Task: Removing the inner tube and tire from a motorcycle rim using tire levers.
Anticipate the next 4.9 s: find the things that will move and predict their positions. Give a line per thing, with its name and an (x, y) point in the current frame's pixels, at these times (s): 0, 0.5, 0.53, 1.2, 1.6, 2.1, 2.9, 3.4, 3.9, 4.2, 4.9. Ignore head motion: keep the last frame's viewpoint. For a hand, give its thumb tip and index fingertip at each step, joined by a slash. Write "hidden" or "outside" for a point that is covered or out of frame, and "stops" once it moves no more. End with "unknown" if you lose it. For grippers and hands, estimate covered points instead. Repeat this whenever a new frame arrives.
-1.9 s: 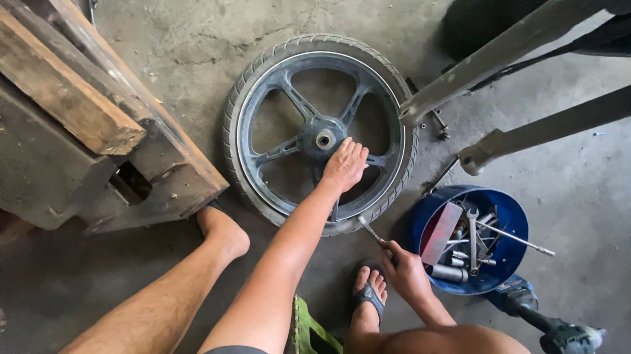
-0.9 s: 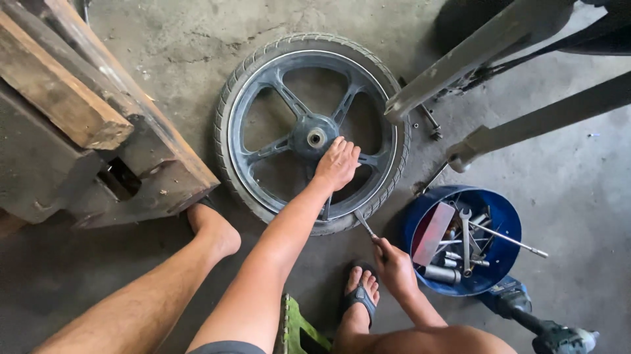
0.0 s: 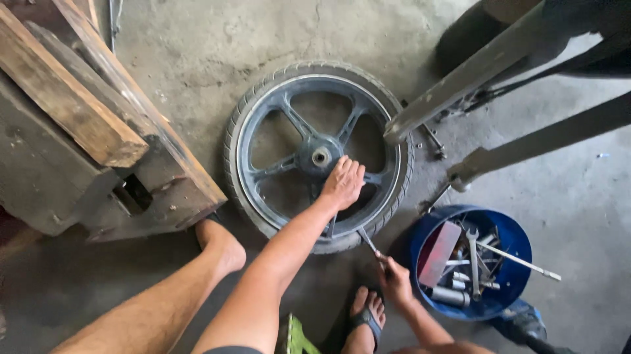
motorcycle wheel with tire: (319, 156) (317, 152) (316, 153) (318, 154) (318, 153) (303, 136) (310, 140) (307, 130) stops
metal tire lever: (375, 250) (379, 242) (379, 243) (368, 253) (363, 235) (346, 189) (346, 187) (344, 175) (365, 171) (350, 185) (361, 172)
left hand: (364, 182)/(360, 171) (362, 180)/(358, 170) (363, 181)/(358, 171) (360, 184)/(357, 175) (360, 184)/(356, 174) (345, 165)/(344, 157) (355, 160)/(344, 137) (348, 164)/(351, 147) (351, 165)/(347, 152) stops
right hand: (380, 263)/(379, 253) (387, 257)/(383, 245) (387, 257)/(382, 245) (375, 262)/(374, 252) (368, 233)/(361, 226) (341, 179)/(343, 184) (329, 124)/(337, 136) (334, 102)/(341, 118) (384, 107)/(384, 123) (354, 125)/(356, 130) (371, 113)/(376, 123)

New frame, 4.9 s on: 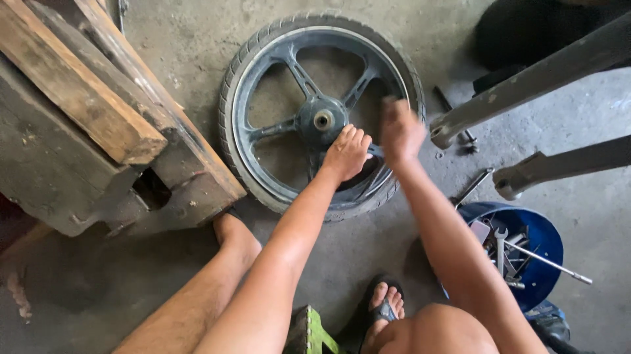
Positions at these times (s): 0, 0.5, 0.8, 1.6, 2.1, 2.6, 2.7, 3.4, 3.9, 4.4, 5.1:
motorcycle wheel with tire: (322, 118) (321, 121) (326, 128) (313, 132) (325, 140) (327, 141) (325, 139) (322, 137) (325, 141) stops
metal tire lever: (381, 167) (399, 181) (403, 192) (392, 245) (396, 252) (388, 248) (385, 245) (379, 237) (378, 234) (391, 187) (398, 246)
left hand: (370, 157)/(365, 144) (357, 155)/(374, 142) (345, 137)/(366, 122) (366, 194)/(354, 179) (360, 226)/(350, 203) (363, 226)/(348, 203) (363, 226)/(348, 203) (360, 225)/(345, 201) (356, 242)/(350, 207) (359, 242)/(355, 208) (333, 249)/(337, 211)
right hand: (394, 103)/(398, 114) (442, 146)/(436, 158) (416, 203)/(405, 218) (396, 261)/(396, 254) (399, 265)/(403, 251) (391, 262)/(392, 248) (389, 261)/(389, 248) (383, 251)/(382, 239) (370, 230)/(376, 226) (392, 121)/(400, 133) (400, 267)/(406, 264)

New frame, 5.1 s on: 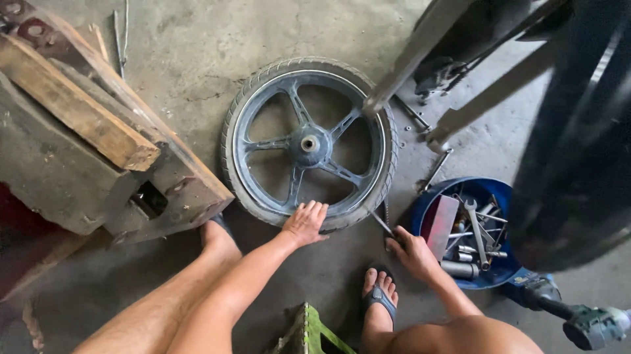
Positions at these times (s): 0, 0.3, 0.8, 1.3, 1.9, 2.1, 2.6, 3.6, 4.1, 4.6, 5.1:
motorcycle wheel with tire: (310, 145) (316, 148) (323, 148) (328, 148) (326, 148) (327, 147) (328, 154) (321, 149) (320, 149) (326, 146) (321, 156)
metal tire lever: (383, 224) (404, 228) (395, 226) (365, 240) (361, 239) (362, 232) (352, 193) (377, 240) (366, 239) (359, 193) (357, 223)
left hand: (326, 239)/(324, 202) (332, 242)/(331, 209) (310, 240)/(317, 209) (340, 233)/(332, 208) (342, 232)/(330, 208) (343, 233)/(332, 209) (337, 243)/(335, 212) (353, 231)/(342, 210) (353, 230)/(339, 207) (351, 240)/(346, 205) (303, 251)/(315, 214)
right hand: (386, 243)/(393, 241) (407, 241)/(412, 238) (401, 237)/(403, 223) (371, 255)/(371, 246) (363, 254)/(363, 244) (364, 239)/(366, 237) (334, 154)/(348, 161) (388, 259)/(385, 240) (371, 261)/(370, 244) (336, 158)/(350, 162) (367, 211)/(377, 209)

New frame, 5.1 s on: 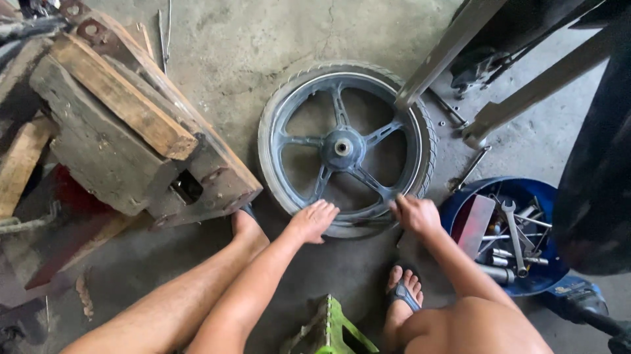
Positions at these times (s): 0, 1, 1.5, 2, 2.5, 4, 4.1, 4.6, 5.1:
metal tire lever: (380, 216) (396, 226) (398, 169) (425, 200) (423, 200) (378, 143) (375, 137) (392, 184) (399, 205)
left hand: (324, 242)/(337, 206) (381, 217)/(365, 202) (368, 238)/(366, 199) (366, 237)/(363, 195) (366, 236)/(361, 197) (335, 231)/(314, 234) (322, 224)/(299, 231) (296, 200)/(276, 199) (350, 191)/(349, 180)
right hand: (390, 205)/(400, 203) (398, 237)/(399, 223) (380, 130)/(392, 138) (437, 214)/(443, 207) (432, 214)/(436, 215) (376, 153)/(378, 132) (375, 144)/(375, 125) (381, 157)/(394, 147) (407, 192)/(407, 206)

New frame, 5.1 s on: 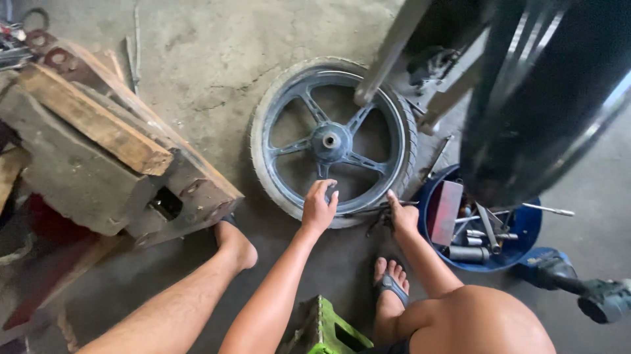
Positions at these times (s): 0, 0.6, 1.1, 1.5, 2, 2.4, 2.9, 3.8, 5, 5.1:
motorcycle wheel with tire: (332, 143) (333, 145) (333, 144) (339, 154) (335, 150) (331, 153) (331, 152) (331, 158) (327, 151) (328, 150)
metal tire lever: (385, 206) (409, 224) (400, 222) (384, 184) (387, 231) (398, 234) (388, 234) (392, 216) (366, 182) (372, 181)
left hand: (335, 193)/(333, 183) (381, 212)/(367, 190) (378, 214)/(361, 194) (361, 236)/(358, 201) (338, 246)/(338, 205) (372, 228)/(361, 204) (372, 226)/(361, 202) (319, 247)/(326, 214) (359, 239)/(351, 204) (357, 239)/(351, 204)
right hand: (391, 192)/(393, 207) (419, 224)/(414, 219) (404, 222)/(399, 215) (376, 155)/(383, 161) (415, 218)/(404, 230) (415, 242)/(405, 233) (392, 243)/(389, 231) (417, 209)/(408, 218) (356, 153)/(369, 166) (368, 151)/(379, 161)

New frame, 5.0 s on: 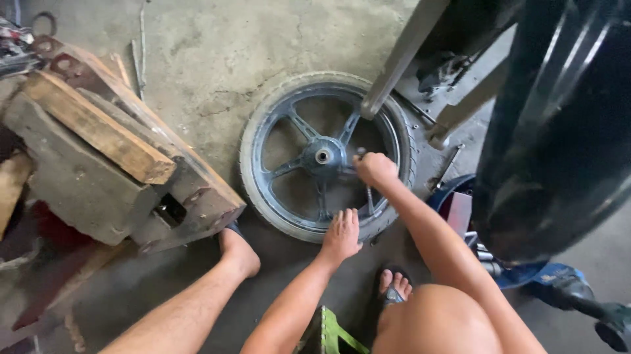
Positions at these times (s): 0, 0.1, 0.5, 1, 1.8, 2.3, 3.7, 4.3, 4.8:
motorcycle wheel with tire: (326, 157) (327, 156) (325, 156) (319, 155) (318, 153) (320, 159) (324, 166) (324, 164) (338, 172)
metal tire lever: (368, 187) (374, 185) (423, 201) (405, 187) (412, 190) hidden hidden hidden hidden
left hand: (362, 245)/(353, 210) (360, 246)/(353, 210) (354, 246)/(350, 208) (352, 244)/(347, 205) (389, 201)/(365, 190) (382, 212)/(367, 196) (357, 251)/(349, 218) (346, 253)/(342, 221) (326, 263)/(330, 242)
right hand: (356, 158)/(370, 170) (368, 155)/(380, 164) (448, 201)/(444, 206) (455, 211)/(455, 201) (413, 201)/(418, 201) (357, 170)/(362, 173) (384, 160)/(416, 147) (366, 177)/(378, 149) (318, 229)/(308, 219)

